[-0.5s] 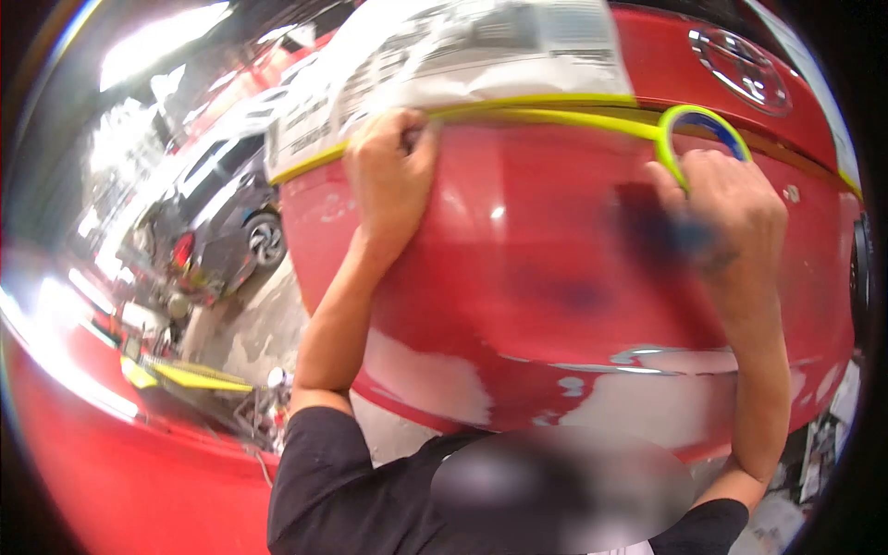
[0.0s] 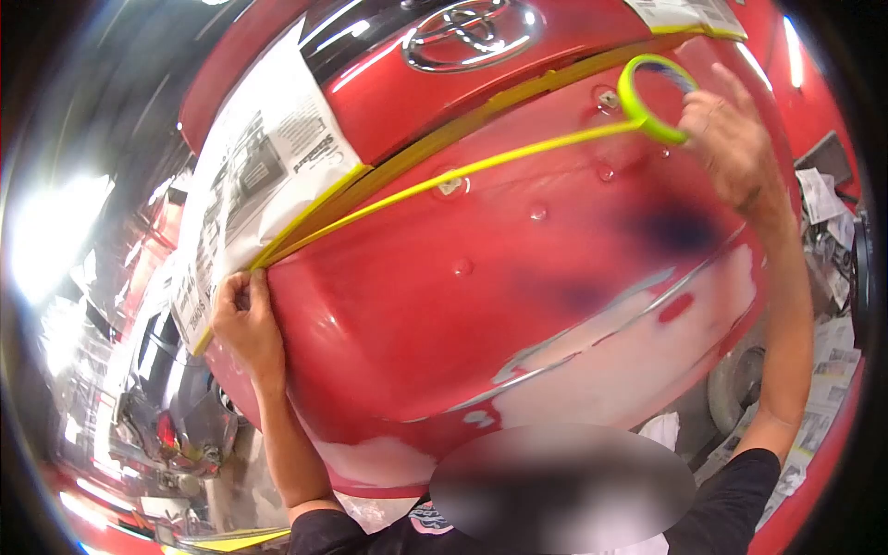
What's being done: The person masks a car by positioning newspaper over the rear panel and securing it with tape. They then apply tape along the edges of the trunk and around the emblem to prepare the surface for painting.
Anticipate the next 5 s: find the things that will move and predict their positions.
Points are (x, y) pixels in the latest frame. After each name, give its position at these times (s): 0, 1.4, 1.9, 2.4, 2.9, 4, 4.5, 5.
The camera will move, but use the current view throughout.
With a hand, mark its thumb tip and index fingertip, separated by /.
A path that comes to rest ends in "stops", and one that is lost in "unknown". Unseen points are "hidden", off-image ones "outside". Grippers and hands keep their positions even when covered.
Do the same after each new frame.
yellow-green masking tape roll: (658, 99) (690, 42) (734, 63) (726, 39) (722, 35) (784, 200) (762, 225) (743, 241)
left hand: (256, 271)/(254, 281) (528, 84)/(519, 32) (573, 64)/(558, 14) (585, 64)/(580, 18) (681, 39)/outside (645, 49)/outside (545, 78)/outside (503, 102)/(512, 1)
right hand: (689, 137)/(688, 123) (680, 50)/(697, 64) (734, 91)/(739, 91) (707, 44)/(717, 55) (703, 40)/(715, 50) (774, 207)/(774, 215) (756, 239)/(751, 255) (728, 252)/(734, 275)

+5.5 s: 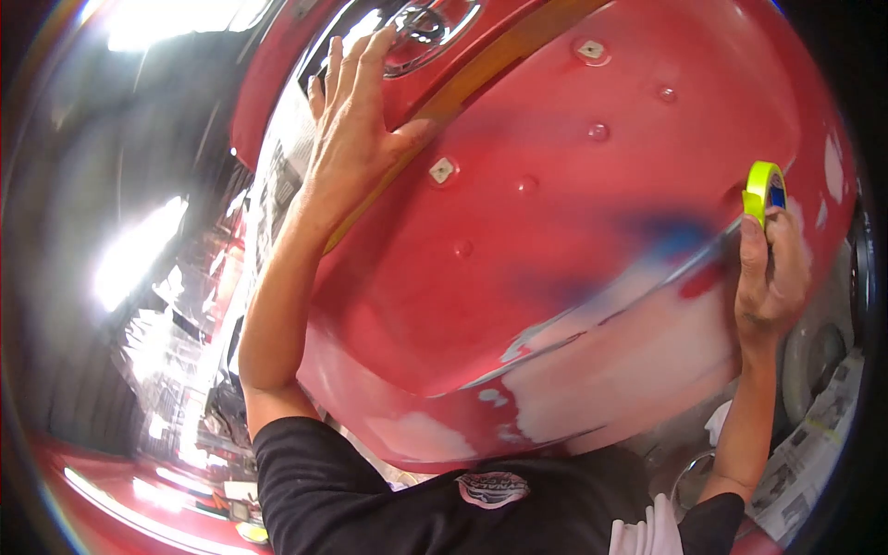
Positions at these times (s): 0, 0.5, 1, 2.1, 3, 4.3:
yellow-green masking tape roll: (764, 194) (769, 191) (770, 194) (575, 219) (587, 199) (750, 359)
red Toyota tailgate: (562, 166) (562, 166) (562, 166) (539, 179) (536, 172) (530, 167)
left hand: (429, 122)/(390, 29) (346, 211)/(279, 142) (308, 265)/(243, 214) (330, 407)/(323, 403) (347, 391)/(354, 387) (603, 447)/(606, 442)
right hand: (747, 213)/(758, 237) (764, 228)/(764, 210) (760, 236)/(771, 211) (558, 278)/(569, 253) (566, 244)/(570, 226) (742, 383)/(742, 375)

